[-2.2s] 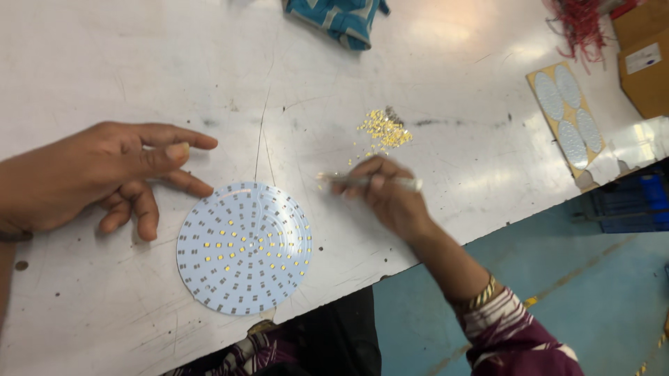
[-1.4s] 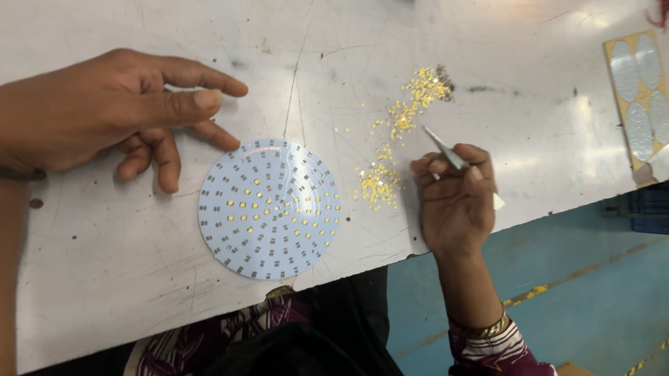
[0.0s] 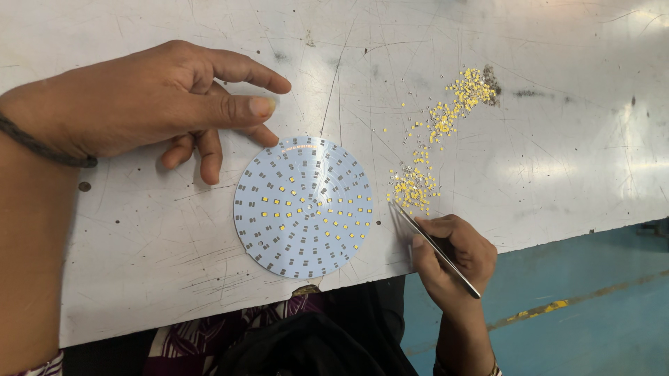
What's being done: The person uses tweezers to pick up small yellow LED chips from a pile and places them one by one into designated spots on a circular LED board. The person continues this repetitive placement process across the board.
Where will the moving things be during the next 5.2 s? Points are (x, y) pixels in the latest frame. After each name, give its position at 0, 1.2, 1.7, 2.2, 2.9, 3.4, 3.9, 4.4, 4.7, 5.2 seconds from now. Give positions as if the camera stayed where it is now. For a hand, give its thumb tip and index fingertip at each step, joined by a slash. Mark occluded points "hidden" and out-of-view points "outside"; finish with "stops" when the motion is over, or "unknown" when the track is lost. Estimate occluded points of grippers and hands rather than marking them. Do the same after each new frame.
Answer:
metal tweezers: (439, 252) (367, 296) (448, 263) (446, 257) (392, 276) (452, 251) (438, 248) (438, 250) (431, 274) (370, 297)
small yellow LED chip: hidden hidden hidden (406, 205) (340, 232) (352, 231) stops
small yellow LED chip: hidden hidden hidden hidden hidden hidden (396, 203) (396, 203) (382, 224) (330, 240)
left hand: (275, 106)/(278, 84) (248, 105)/(261, 81) (254, 99)/(262, 84) (246, 100)/(264, 81) (252, 104)/(266, 79) (254, 98)/(264, 80) (250, 103)/(258, 86) (255, 101)/(257, 87) (241, 101)/(261, 81) (250, 104)/(260, 76)
right hand: (419, 232)/(423, 225) (347, 272)/(360, 272) (434, 242)/(438, 236) (431, 239)/(435, 231) (372, 261)/(379, 253) (432, 233)/(435, 228) (420, 236)/(426, 226) (420, 237)/(426, 228) (407, 251)/(412, 248) (351, 275)/(363, 272)

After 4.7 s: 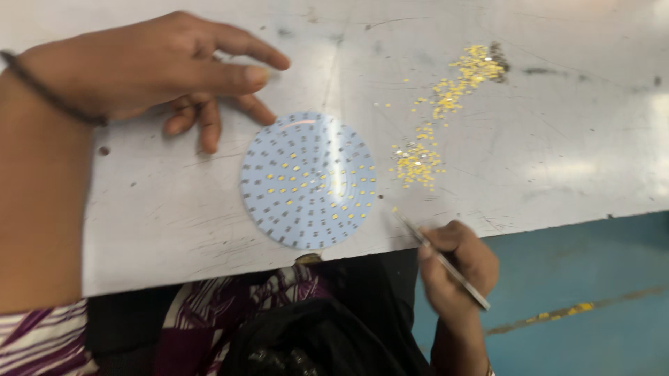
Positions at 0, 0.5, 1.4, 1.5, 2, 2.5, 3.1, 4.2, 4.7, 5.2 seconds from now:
metal tweezers: (444, 261) (381, 281) (470, 243) (470, 241) (383, 292) (378, 294) (474, 238) (472, 240) (471, 240) (399, 269)
small yellow LED chip: (395, 210) (342, 224) stops
small yellow LED chip: hidden hidden (431, 192) (432, 191) (343, 235) stops
small yellow LED chip: hidden hidden hidden hidden hidden hidden hidden (431, 193) (427, 193) (349, 220)
left hand: (258, 80)/(278, 64) (266, 83)/(277, 59) (260, 80)/(265, 69) (262, 80)/(266, 68) (263, 80)/(274, 56) (255, 78)/(275, 64) (259, 86)/(261, 74) (259, 92)/(262, 78) (261, 89)/(265, 77) (262, 75)/(271, 50)
right hand: (420, 238)/(425, 234) (362, 259)/(374, 256) (457, 229)/(460, 219) (456, 228)/(460, 218) (364, 270)/(373, 265) (367, 270)/(376, 264) (457, 224)/(464, 215) (455, 228)/(462, 220) (453, 227)/(458, 216) (378, 253)/(388, 245)

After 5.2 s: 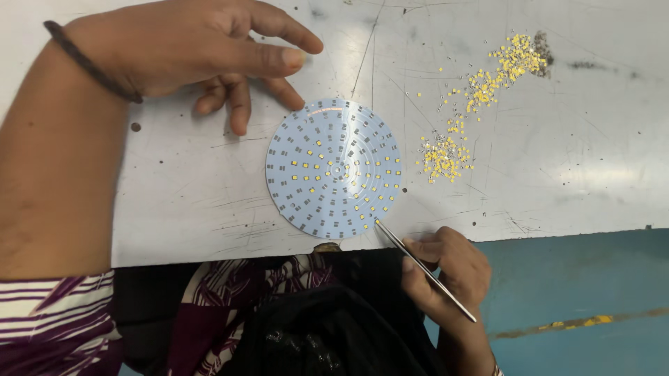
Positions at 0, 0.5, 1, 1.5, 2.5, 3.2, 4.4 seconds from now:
metal tweezers: (426, 272) (428, 263) (488, 209) (517, 167) (447, 202) (528, 216) (526, 231)
circular LED board: (333, 169) (333, 169) (333, 169) (333, 169) (322, 142) (330, 149) (347, 164)
pile of yellow LED chips: (482, 100) (482, 100) (482, 100) (482, 100) (482, 100) (482, 100) (500, 83)
left hand: (296, 69)/(304, 42) (299, 65)/(299, 37) (265, 38)/(280, 32) (193, 74)/(222, 33) outside outside/(301, 2) (354, 54)/(352, 35)
right hand: (405, 253)/(416, 245) (408, 247)/(415, 243) (475, 200)/(467, 195) (524, 160)/(504, 178) (458, 199)/(440, 200) (534, 216)/(515, 220) (504, 213)/(506, 210)

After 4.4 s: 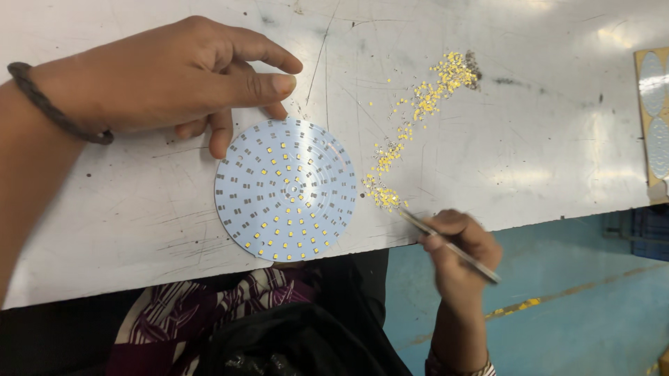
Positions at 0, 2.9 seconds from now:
circular LED board: (285, 190) (293, 220)
pile of yellow LED chips: (421, 117) (392, 187)
left hand: (288, 86)/(287, 63) (179, 321)/(178, 299)

